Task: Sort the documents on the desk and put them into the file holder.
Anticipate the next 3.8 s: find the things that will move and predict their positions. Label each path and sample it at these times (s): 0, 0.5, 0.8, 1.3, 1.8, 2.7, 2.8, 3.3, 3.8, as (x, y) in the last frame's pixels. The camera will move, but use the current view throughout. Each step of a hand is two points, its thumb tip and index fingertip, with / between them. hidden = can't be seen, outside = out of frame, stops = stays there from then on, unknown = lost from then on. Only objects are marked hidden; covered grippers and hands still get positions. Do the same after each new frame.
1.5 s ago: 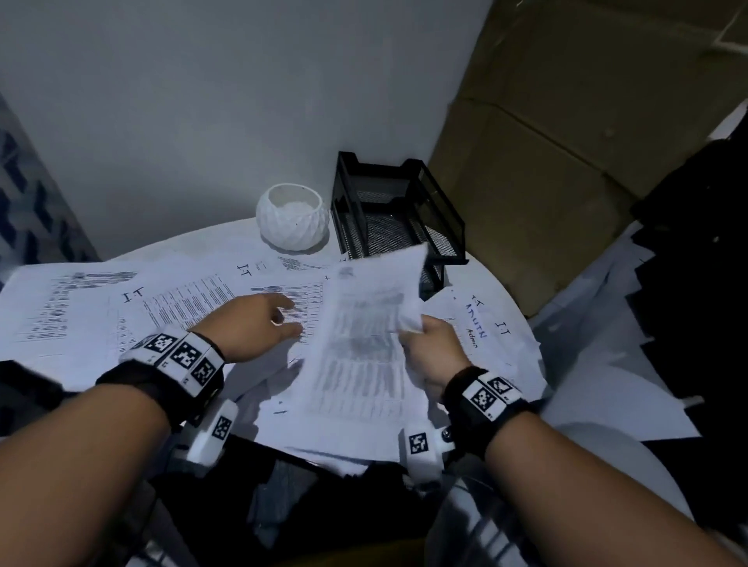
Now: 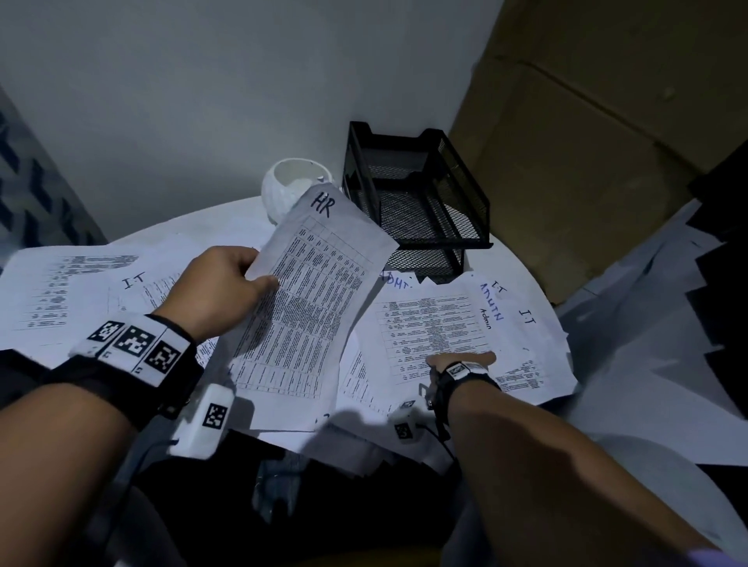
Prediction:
printed sheet marked HR in black: (302, 310) (301, 310) (301, 311) (301, 324) (297, 309) (220, 258) (227, 259) (266, 210) (257, 209)
printed sheet marked Admin in black: hidden (426, 331) (421, 331) (410, 331) hidden hidden hidden hidden hidden
printed sheet marked ADMIN in blue: (368, 351) (368, 351) (368, 351) (373, 365) (376, 375) (364, 312) (367, 296) (334, 302) (296, 299)
printed sheet marked ADMIN in blue: (493, 318) (493, 318) (493, 318) (493, 318) (493, 318) (493, 318) (493, 318) (493, 318) (441, 335)
left hand: (275, 275)/(274, 275) (275, 276)/(274, 278) (270, 272)/(266, 280) (245, 271)/(254, 273) (249, 265)/(235, 233) (176, 231)/(172, 256) (183, 233)/(185, 258) (285, 247)/(290, 273) (258, 269)/(255, 277)

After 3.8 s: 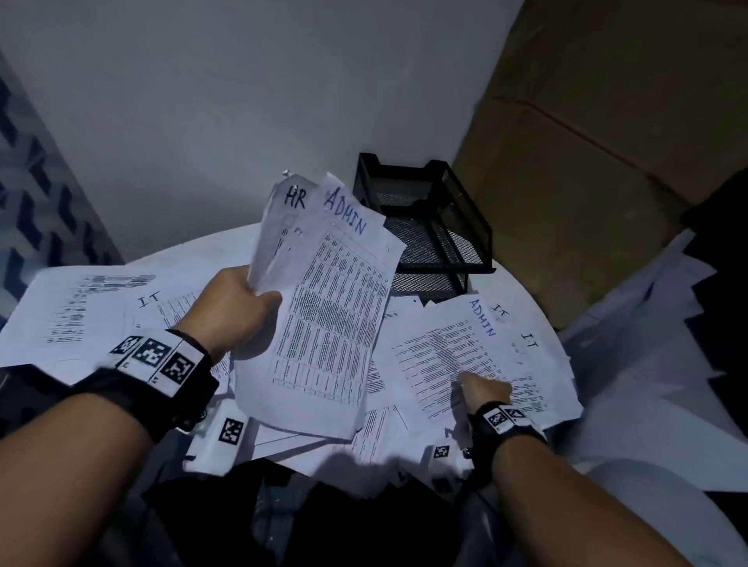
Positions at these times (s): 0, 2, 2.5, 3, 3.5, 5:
printed sheet marked HR in black: (276, 234) (275, 222) (240, 230) (273, 212) (277, 220) (294, 209)
printed sheet marked ADMIN in blue: (321, 316) (303, 310) (242, 306) hidden hidden hidden
printed sheet marked ADMIN in blue: (446, 357) (444, 349) (357, 328) (337, 303) (329, 304) (343, 193)
printed sheet marked Admin in black: hidden hidden hidden hidden (397, 349) (375, 334)
left hand: (274, 290)/(271, 297) (268, 289)/(263, 295) (217, 282)/(223, 293) (279, 247)/(283, 283) (269, 288)/(265, 299) (292, 290)/(291, 297)
right hand: (450, 384)/(479, 393) (454, 387)/(463, 383) (393, 358)/(379, 355) (385, 343)/(385, 330) (446, 337)/(446, 329) (471, 259)/(464, 246)

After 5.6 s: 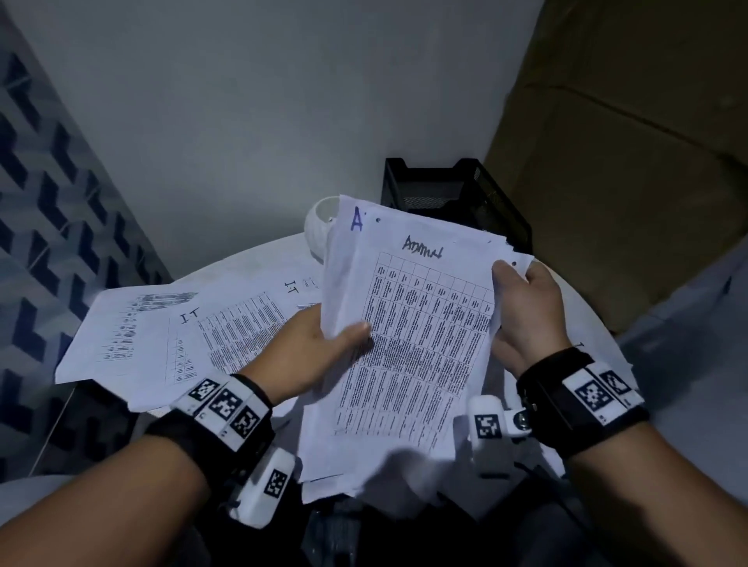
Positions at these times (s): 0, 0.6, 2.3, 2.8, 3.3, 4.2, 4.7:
printed sheet marked Admin in black: (411, 351) (410, 270) hidden (452, 218) (444, 209) (447, 215) (447, 215)
left hand: (363, 317)/(356, 341) (335, 295)/(338, 273) (308, 278)/(315, 269) (288, 276)/(303, 270) (293, 278)/(305, 278) (300, 290)/(306, 292) (325, 305)/(287, 223)
right hand: (489, 266)/(494, 268) (452, 289)/(456, 282) unknown

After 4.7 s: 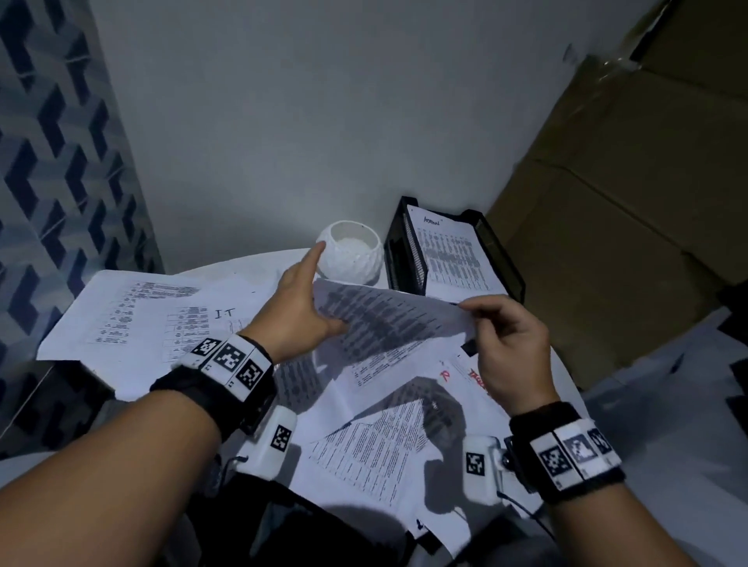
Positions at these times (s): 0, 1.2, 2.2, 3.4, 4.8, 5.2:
printed sheet marked I.T in black: (368, 339) (378, 342) (394, 351) (356, 340) (350, 335) (353, 328)
sheet marked TASK LISTS in red: (473, 392) (485, 398) (478, 223) hidden hidden hidden
printed sheet marked H.R in red: (380, 444) (380, 444) hidden (392, 433) (469, 358) (435, 369)
printed sheet with a red mark: hidden hidden hidden hidden (367, 480) (376, 465)
left hand: (351, 325)/(327, 243) (339, 282)/(332, 292) (337, 281)/(347, 290) (328, 284)/(329, 287) (323, 278)/(334, 288) (338, 290)/(353, 295)
right hand: (481, 320)/(462, 311) (514, 425)/(517, 421) (477, 320)/(473, 298) (460, 428)/(471, 430) (557, 306)/(560, 303) (515, 323)/(523, 329)

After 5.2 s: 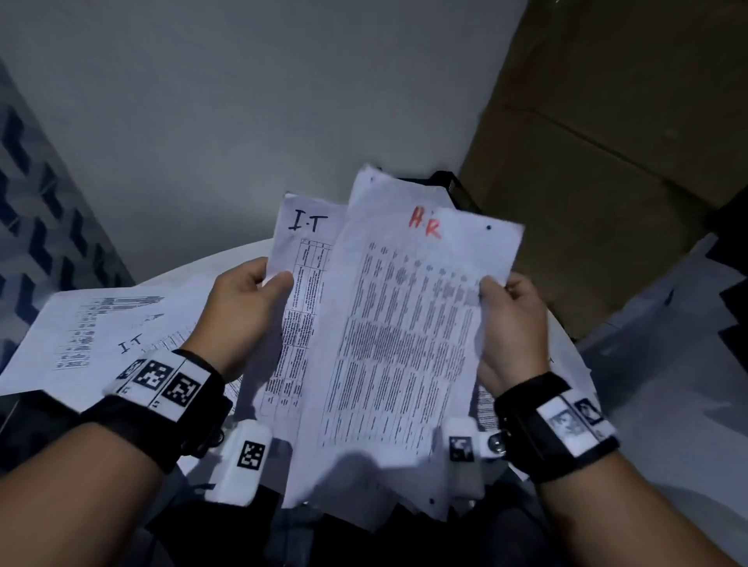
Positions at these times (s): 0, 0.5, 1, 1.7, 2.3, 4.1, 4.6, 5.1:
printed sheet marked I.T in black: (302, 316) (305, 254) (259, 233) hidden hidden (293, 223) (284, 204) hidden
printed sheet marked H.R in red: (403, 345) (373, 367) (305, 333) (349, 308) (347, 329) (344, 326) (349, 317) (364, 301)
printed sheet with a red mark: (348, 454) (359, 434) (368, 415) (463, 310) (444, 403) hidden hidden hidden
printed sheet marked IT in black: (540, 406) (540, 406) (540, 406) (540, 406) (540, 406) hidden (537, 367) (476, 221)
left hand: (284, 276)/(303, 280) (313, 316)/(313, 292) (246, 281)/(257, 272) (263, 266)/(278, 252) (281, 295)/(289, 295) (287, 296)/(295, 293) (281, 283)/(292, 279) (277, 276)/(297, 269)
right hand: (481, 283)/(488, 288) (445, 312)/(443, 314) (403, 388)/(419, 386) (475, 288)/(474, 290) (422, 299)/(409, 305) unknown

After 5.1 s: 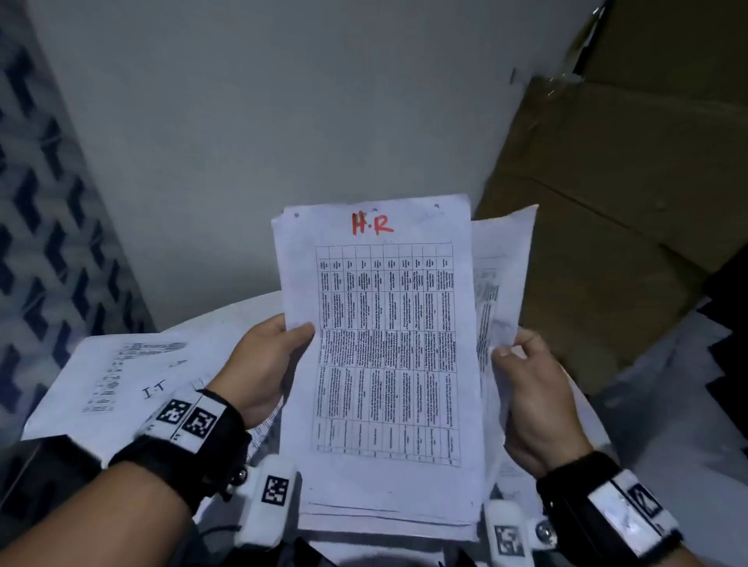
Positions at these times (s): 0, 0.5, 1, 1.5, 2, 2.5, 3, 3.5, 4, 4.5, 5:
printed sheet marked H.R in red: (383, 353) (379, 354) (405, 351) (401, 401) (395, 387) (390, 389) (389, 379) (356, 337) (469, 294) (449, 283) (430, 269)
left hand: (308, 330)/(325, 323) (309, 329)/(326, 325) (328, 336)/(335, 313) (352, 367)/(350, 361) (354, 355)/(364, 341) (340, 351)/(350, 333) (340, 366)/(352, 349) (291, 315)/(292, 325) (315, 320)/(318, 308) (294, 316)/(302, 314) (292, 316)/(299, 315)
right hand: (494, 347)/(491, 341) (446, 359)/(431, 357) (469, 363)/(465, 331) (466, 396)/(461, 370) (455, 382)/(446, 357) (445, 393)/(435, 366) (429, 408)/(418, 381) (422, 406)/(418, 404) (498, 370)/(487, 363) (479, 319)/(475, 314) (446, 313)/(444, 310)

